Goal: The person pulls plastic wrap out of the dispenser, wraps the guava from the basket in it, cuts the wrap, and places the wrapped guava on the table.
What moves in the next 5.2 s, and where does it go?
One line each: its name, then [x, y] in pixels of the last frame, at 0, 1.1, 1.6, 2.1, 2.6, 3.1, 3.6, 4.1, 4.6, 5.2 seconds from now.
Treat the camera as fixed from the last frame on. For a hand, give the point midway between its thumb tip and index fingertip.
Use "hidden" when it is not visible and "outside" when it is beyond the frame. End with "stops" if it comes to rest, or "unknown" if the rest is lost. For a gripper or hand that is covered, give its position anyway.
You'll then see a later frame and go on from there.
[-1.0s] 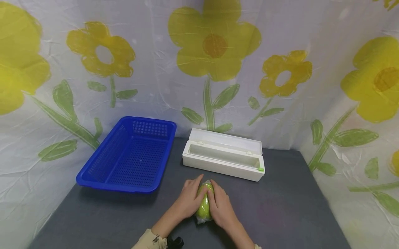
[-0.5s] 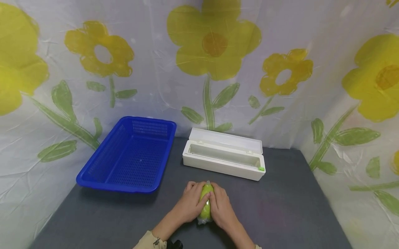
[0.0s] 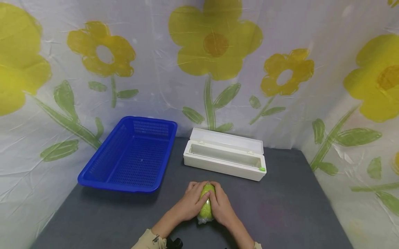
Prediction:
left hand: [206, 186] [208, 186] [208, 188] [207, 203] [204, 203] [203, 201] [202, 185] [203, 185] [205, 202] [204, 202]
right hand: [206, 186] [208, 184] [208, 184] [200, 198] [200, 201] [201, 199] [205, 188] [205, 188] [200, 199] [204, 201]

